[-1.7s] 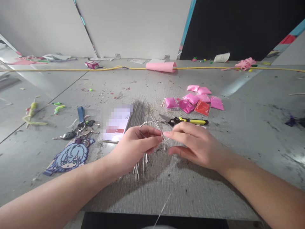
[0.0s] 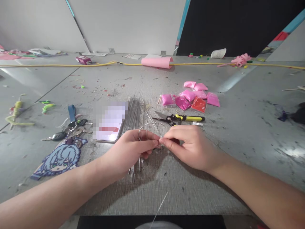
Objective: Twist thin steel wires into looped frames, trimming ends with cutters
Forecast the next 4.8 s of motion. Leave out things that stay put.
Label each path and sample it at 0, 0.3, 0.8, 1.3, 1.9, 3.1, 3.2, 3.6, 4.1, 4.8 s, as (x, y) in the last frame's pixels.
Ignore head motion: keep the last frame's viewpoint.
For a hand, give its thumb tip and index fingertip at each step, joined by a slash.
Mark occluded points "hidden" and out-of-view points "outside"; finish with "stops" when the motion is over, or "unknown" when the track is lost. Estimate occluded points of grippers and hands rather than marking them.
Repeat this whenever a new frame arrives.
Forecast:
twisted steel wire loop: (153, 133) (153, 133) (152, 134) (152, 135) (152, 133) (149, 134) (149, 134) (150, 133) (152, 131) (160, 140)
left hand: (160, 141)/(161, 143) (160, 141)/(160, 143) (158, 141)/(159, 143) (162, 144)/(162, 145) (159, 140)/(159, 142) (162, 143)/(161, 144) (161, 143)/(162, 144) (162, 140)/(161, 139) (160, 138)/(158, 134) (163, 150)/(154, 144)
right hand: (162, 140)/(164, 147) (162, 139)/(164, 147) (160, 147)/(163, 148) (162, 149)/(169, 154) (161, 145)/(162, 142) (170, 144)/(165, 150) (167, 144)/(164, 149) (165, 143)/(163, 148) (168, 143)/(160, 143) (177, 151)/(168, 154)

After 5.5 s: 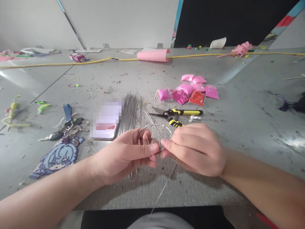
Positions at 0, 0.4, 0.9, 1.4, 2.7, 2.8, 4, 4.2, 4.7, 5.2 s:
twisted steel wire loop: (156, 137) (153, 134) (154, 136) (154, 138) (149, 133) (150, 133) (157, 126) (157, 125) (154, 124) (156, 134)
left hand: (161, 148)/(148, 145) (162, 147)/(143, 146) (157, 151)/(145, 144) (161, 151)/(147, 147) (158, 139)/(140, 141) (158, 138)/(140, 139) (118, 99)/(114, 112) (126, 101)/(124, 110) (156, 133)/(152, 132) (156, 140)/(156, 142)
right hand: (166, 148)/(163, 149) (166, 152)/(161, 148) (164, 152)/(150, 153) (160, 163)/(161, 151) (161, 145)/(170, 146) (159, 146)/(170, 136) (162, 126)/(166, 131) (163, 125)/(166, 130) (159, 137)/(163, 138) (160, 138)/(164, 144)

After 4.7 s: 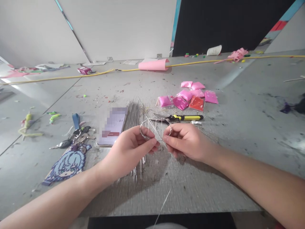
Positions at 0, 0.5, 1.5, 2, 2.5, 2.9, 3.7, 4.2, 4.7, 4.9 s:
twisted steel wire loop: (156, 130) (158, 140) (161, 157) (158, 155) (157, 149) (155, 148) stops
left hand: (158, 139)/(154, 138) (159, 145)/(159, 148) (163, 142)/(162, 146) (159, 141)/(161, 144) (162, 147)/(163, 147) (162, 149)/(163, 147) (155, 149)/(156, 154) (156, 147)/(160, 148) (153, 150)/(160, 152) (159, 151)/(159, 151)
right hand: (161, 142)/(165, 144) (162, 144)/(166, 150) (169, 145)/(165, 147) (169, 146)/(165, 148) (166, 146)/(164, 149) (166, 148)/(165, 148) (163, 146)/(166, 150) (166, 146)/(167, 150) (166, 146)/(171, 151) (167, 142)/(164, 140)

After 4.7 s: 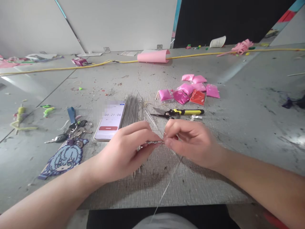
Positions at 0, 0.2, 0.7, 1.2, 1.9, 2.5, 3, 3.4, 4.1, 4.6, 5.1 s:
twisted steel wire loop: (153, 144) (154, 142) (157, 149) (156, 147) (153, 143) (154, 144) (155, 146) (155, 145) (155, 141) stops
left hand: (153, 145)/(160, 147) (159, 145)/(159, 146) (161, 149)/(161, 146) (162, 144)/(160, 144) (161, 138)/(158, 143) (162, 137)/(159, 142) (163, 139)/(160, 143) (163, 138)/(160, 143) (161, 137)/(157, 142) (159, 138)/(156, 141) (159, 141)/(158, 143)
right hand: (166, 140)/(171, 146) (168, 136)/(164, 134) (163, 135)/(165, 139) (162, 137)/(164, 137) (161, 142)/(160, 129) (163, 139)/(157, 132) (165, 136)/(161, 139) (164, 136)/(162, 140) (163, 135)/(163, 141) (161, 134)/(162, 140) (161, 140)/(162, 145)

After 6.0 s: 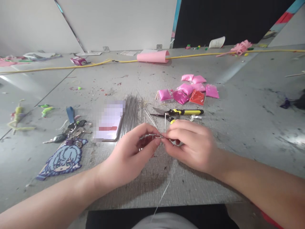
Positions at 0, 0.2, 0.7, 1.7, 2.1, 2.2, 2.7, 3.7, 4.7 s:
right hand: (165, 139)/(166, 144) (166, 139)/(168, 145) (163, 136)/(169, 143) (162, 134)/(164, 139) (163, 137)/(159, 136) (161, 138)/(159, 134) (161, 143)/(163, 138) (161, 140)/(165, 144) (162, 134)/(161, 141)

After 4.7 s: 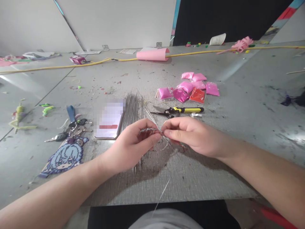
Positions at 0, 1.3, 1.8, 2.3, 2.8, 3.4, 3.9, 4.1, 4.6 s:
twisted steel wire loop: (154, 139) (155, 140) (155, 140) (154, 140) (155, 143) (154, 132) (154, 132) (155, 133) (151, 128)
left hand: (162, 134)/(157, 136) (162, 136)/(160, 137) (161, 137)/(160, 137) (163, 140)/(163, 138) (156, 143)/(166, 142) (162, 139)/(157, 120) (162, 139)/(153, 123) (163, 141)/(155, 126) (158, 131)/(150, 119)
right hand: (162, 132)/(161, 139) (165, 136)/(170, 143) (162, 132)/(167, 141) (166, 135)/(174, 146) (165, 140)/(174, 149) (169, 142)/(168, 144) (168, 142)/(174, 152) (169, 142)/(175, 152) (169, 133)/(169, 129)

